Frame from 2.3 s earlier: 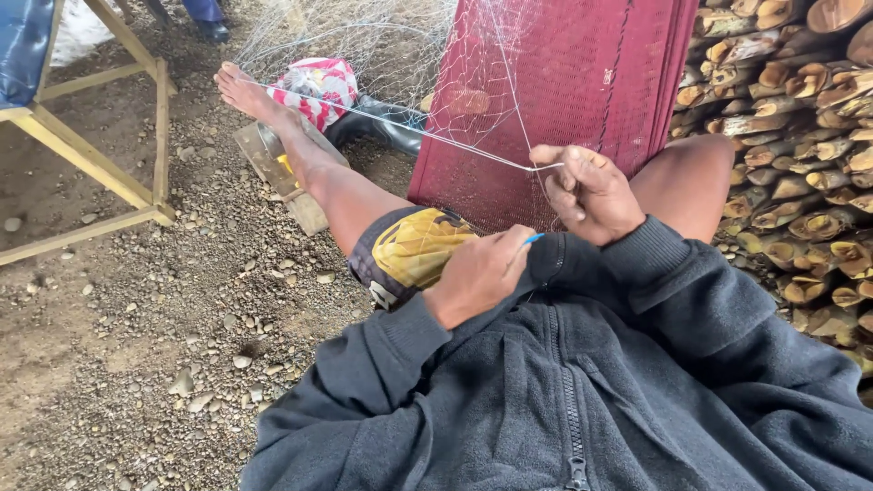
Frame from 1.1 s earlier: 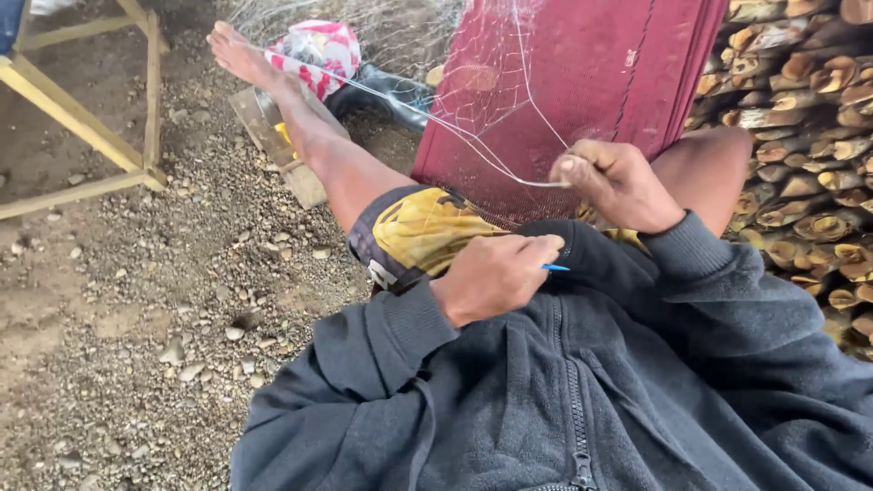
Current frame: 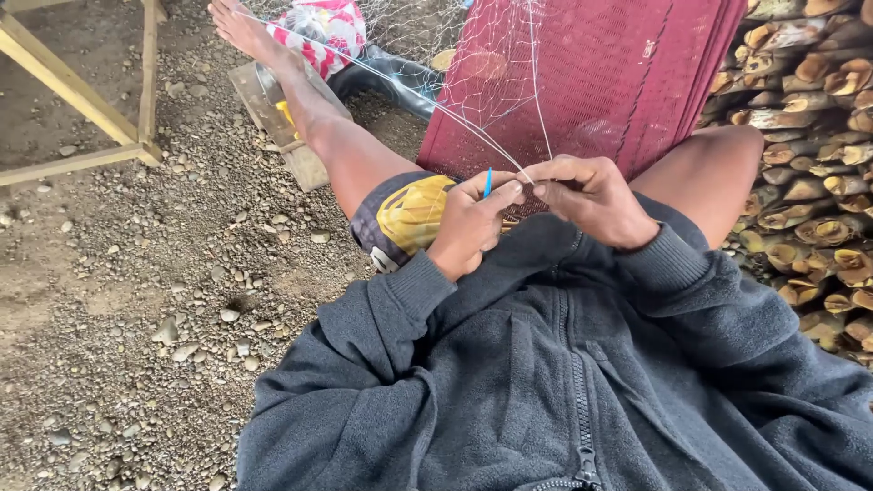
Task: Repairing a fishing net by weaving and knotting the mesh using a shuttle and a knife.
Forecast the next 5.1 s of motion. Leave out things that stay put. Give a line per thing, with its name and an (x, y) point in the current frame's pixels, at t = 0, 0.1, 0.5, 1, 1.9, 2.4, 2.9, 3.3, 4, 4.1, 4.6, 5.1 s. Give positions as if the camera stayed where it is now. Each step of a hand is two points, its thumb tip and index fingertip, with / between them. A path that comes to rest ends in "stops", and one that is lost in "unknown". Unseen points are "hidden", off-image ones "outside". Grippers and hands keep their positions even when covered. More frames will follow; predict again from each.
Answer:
blue netting shuttle: (488, 187) (487, 186) (492, 186) (495, 205) (479, 216) (478, 241) (539, 191) stops
yellow-handled knife: (276, 95) (276, 95) (276, 95) (276, 95) (276, 95) (276, 95) (276, 95) (276, 95) (276, 95) (276, 95) (276, 95) (406, 107)
white fishing net: (484, 75) (484, 75) (486, 75) (485, 76) (504, 61) (513, 83) (508, 92) (507, 78) (729, 87) (748, 100) (678, 109) (685, 243)
left hand: (518, 185)/(520, 179) (517, 185)/(520, 181) (518, 190)/(519, 185) (518, 198)/(518, 190) (489, 187)/(499, 178) (480, 230)/(486, 214) (595, 321)/(591, 283) (573, 244)/(582, 243) (394, 207)/(396, 199) (416, 212)/(417, 216) (365, 109)/(366, 106) (414, 175)/(391, 156)
right hand: (532, 190)/(520, 172) (533, 191)/(520, 171) (532, 192)/(514, 175) (531, 196)/(514, 181) (567, 156)/(556, 149) (568, 168)/(561, 159) (562, 163)/(555, 159) (563, 163)/(552, 158) (748, 205)/(736, 199) (765, 218)/(748, 209) (701, 268)/(682, 263) (452, 65)/(430, 26)

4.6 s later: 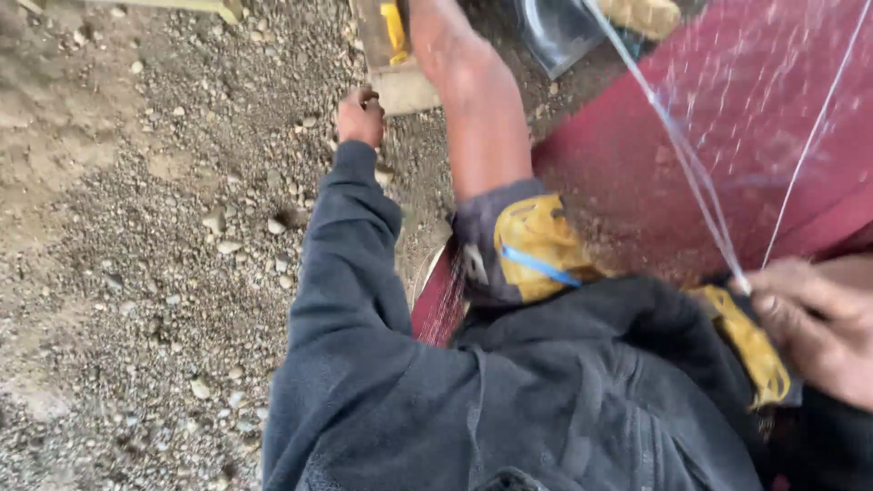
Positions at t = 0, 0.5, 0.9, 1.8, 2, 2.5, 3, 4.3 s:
yellow-handled knife: (393, 25) (417, 122) (393, 126) (516, 150) (537, 177) (525, 164) (528, 181) (548, 211)
white fishing net: (743, 109) (731, 238) (732, 208) (503, 78) (528, 82) (515, 79) (506, 88) (502, 99)
left hand: (378, 98)/(379, 93) (431, 166)/(407, 145) (396, 160)/(400, 165) (518, 195)/(511, 180) (550, 210)/(522, 186) (534, 195)/(524, 186) (547, 198)/(519, 196) (554, 220)/(535, 240)
right hand: (760, 298)/(736, 289) (471, 41)/outside (446, 0)/outside (601, 213)/(584, 200) (602, 204)/(585, 184) (582, 199)/(564, 181) (572, 202)/(557, 183) (566, 223)/(556, 211)

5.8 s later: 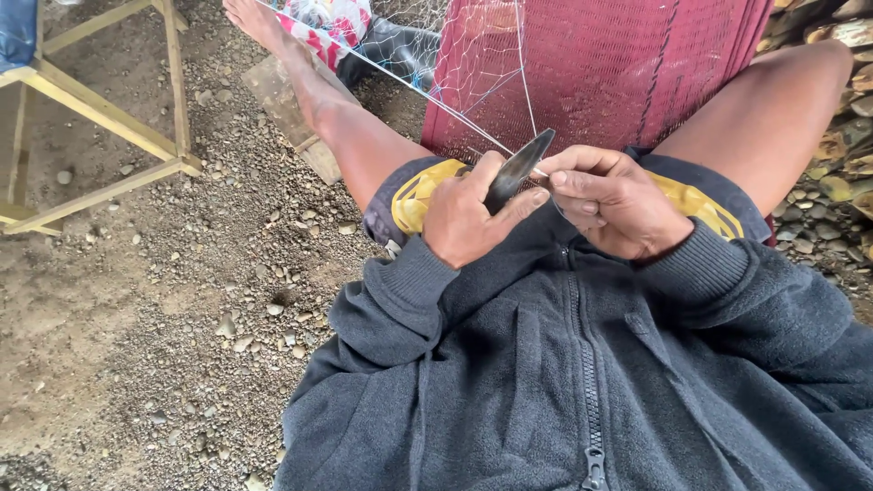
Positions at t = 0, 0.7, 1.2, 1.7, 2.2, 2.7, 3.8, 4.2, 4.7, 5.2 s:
yellow-handled knife: (511, 175) (515, 174) (526, 209) (498, 141) (490, 211) (490, 168) (494, 152) (501, 159) (517, 196) (537, 249)
white fishing net: (477, 61) (474, 60) (490, 48) (475, 29) (477, 8) (457, 3) (475, 19) (474, 22) (474, 28) outside
left hand: (539, 192)/(503, 184) (522, 178)/(512, 207) (548, 217)/(527, 229) (527, 166)/(480, 148) (516, 200)/(528, 190) (504, 128)/(506, 157) (506, 115)/(510, 161) (514, 123)/(517, 171) (530, 158)/(531, 206) (627, 274)/(627, 236)
right hand: (556, 181)/(543, 166) (551, 184)/(537, 168) (572, 159)/(557, 140) (563, 145)/(540, 131) (566, 115)/(544, 101) (538, 98)/(518, 84) (549, 139)/(529, 116) (544, 142)/(529, 125) (548, 145)/(534, 136) (604, 78)/(585, 72)

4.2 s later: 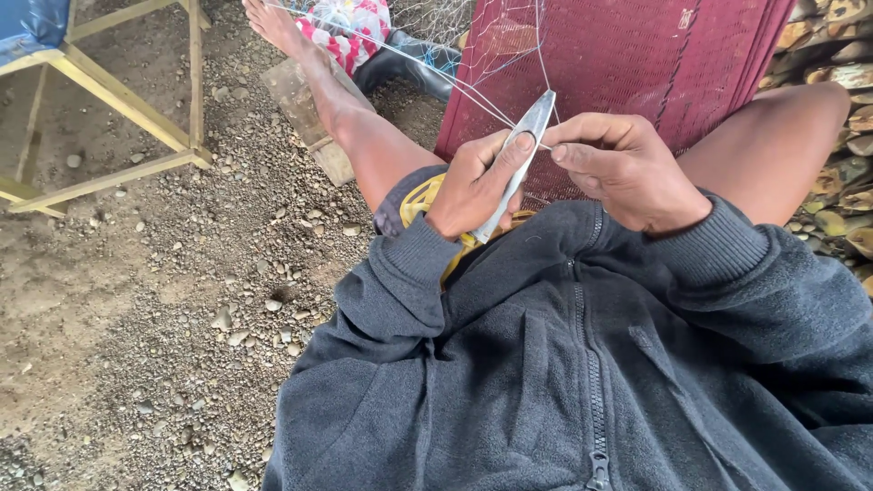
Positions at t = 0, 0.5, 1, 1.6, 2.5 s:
yellow-handled knife: (514, 169) (526, 207) (542, 262) (594, 274) (597, 255)
white fishing net: (496, 38) (496, 44) (515, 15) (529, 19) outside
left hand: (530, 134)/(529, 181) (542, 170)/(539, 217) (629, 290)/(631, 254) (666, 313)/(684, 264) (534, 227)/(539, 212)
right hand: (556, 156)/(542, 139) (560, 159)/(546, 150) (617, 100)/(598, 93) (624, 99)/(609, 93) (635, 102)/(623, 92)

